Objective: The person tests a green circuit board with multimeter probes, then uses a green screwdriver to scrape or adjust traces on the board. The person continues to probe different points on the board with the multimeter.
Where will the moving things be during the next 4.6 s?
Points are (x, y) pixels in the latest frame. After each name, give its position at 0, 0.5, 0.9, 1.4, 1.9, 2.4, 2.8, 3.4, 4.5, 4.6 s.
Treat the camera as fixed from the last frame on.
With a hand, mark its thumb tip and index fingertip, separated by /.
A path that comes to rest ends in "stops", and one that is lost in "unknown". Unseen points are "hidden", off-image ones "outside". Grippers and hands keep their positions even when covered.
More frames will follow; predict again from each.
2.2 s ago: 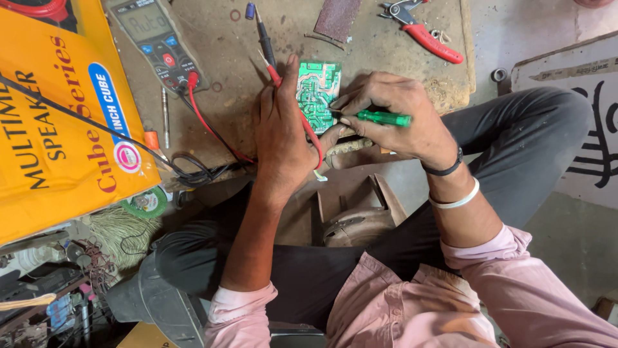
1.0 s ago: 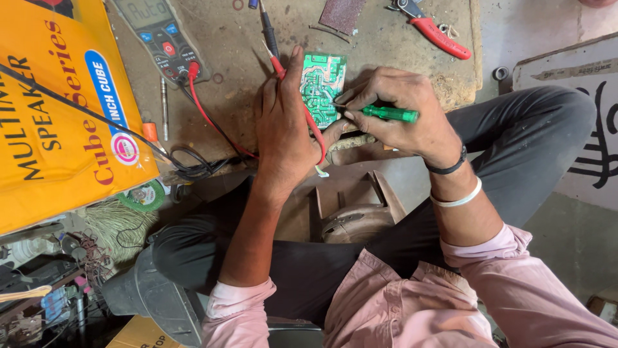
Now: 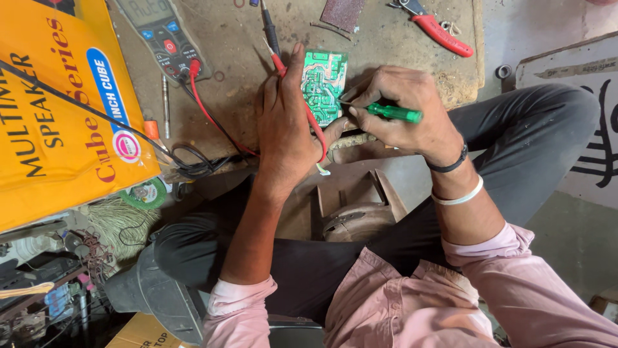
green screwdriver: (380, 109) (377, 106) (378, 105) (377, 107) (378, 105) (376, 94) stops
right hand: (357, 113)/(366, 103) (349, 111)/(363, 101) (350, 112)/(361, 102) (348, 110)/(365, 100) (348, 111)/(361, 100) (345, 104)/(362, 95) stops

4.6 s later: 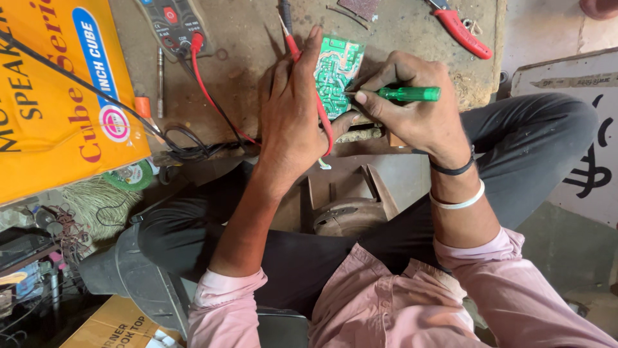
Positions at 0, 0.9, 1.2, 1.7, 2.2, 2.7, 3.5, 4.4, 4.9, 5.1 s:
left hand: (350, 122)/(312, 34) (348, 122)/(313, 37) (349, 122)/(313, 39) (350, 125)/(314, 38) (350, 123)/(315, 38) (336, 115)/(315, 36) (351, 125)/(314, 37) (350, 123)/(315, 39) (347, 123)/(315, 37) (349, 118)/(315, 35)
right hand: (357, 99)/(375, 91) (360, 100)/(376, 92) (361, 99)/(377, 92) (362, 98)/(380, 92) (360, 99)/(377, 93) (366, 89)/(381, 89) (359, 98)/(375, 90) stops

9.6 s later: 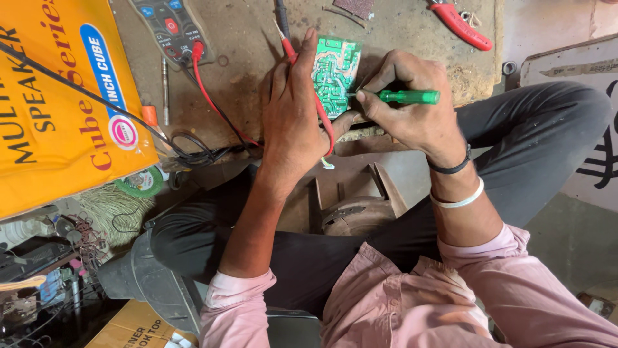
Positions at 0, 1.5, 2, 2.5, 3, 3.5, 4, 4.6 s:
green screwdriver: (391, 97) (453, 49) (456, 42) (435, 54) (402, 59) (403, 68) (407, 68) (399, 74)
red multimeter probe: (295, 66) (297, 70) (289, 78) (277, 88) (276, 80) stops
left hand: (347, 119)/(307, 35) (331, 111)/(295, 33) (345, 98)/(284, 28) (312, 79)/(277, 37) (311, 89)/(287, 43) (316, 97)/(287, 46) (316, 98)/(291, 47) (319, 99)/(294, 49)
right hand: (358, 95)/(377, 90) (481, 19)/(434, 36) (508, 3)/(422, 27) (408, 44)/(400, 26) (370, 80)/(380, 54) (363, 93)/(380, 61) (367, 94)/(384, 60) (360, 91)/(379, 67)

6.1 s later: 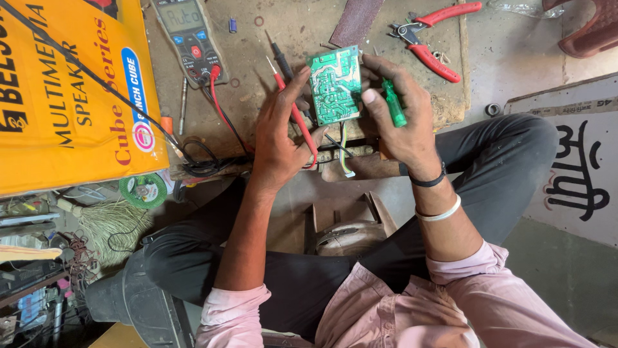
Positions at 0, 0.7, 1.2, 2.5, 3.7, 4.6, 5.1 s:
green screwdriver: (388, 89) (389, 84) (389, 83) (394, 85) (370, 55) (369, 49) (370, 36)
red multimeter probe: (291, 101) (294, 102) (295, 104) (298, 108) (296, 107) (264, 103) (272, 107)
black multimeter probe: (283, 64) (283, 64) (283, 64) (283, 64) (283, 64) (301, 69) (297, 71)
left hand: (329, 132)/(305, 73) (329, 133)/(310, 77) (328, 134)/(312, 78) (325, 132)/(312, 113) (327, 127)/(311, 106) (310, 122)/(281, 89) (301, 115)/(284, 103)
right hand: (363, 91)/(369, 58) (361, 95)/(371, 57) (361, 95)/(372, 57) (391, 90)/(377, 52) (388, 82)/(397, 74) (368, 103)/(365, 64) (370, 104)/(361, 65)

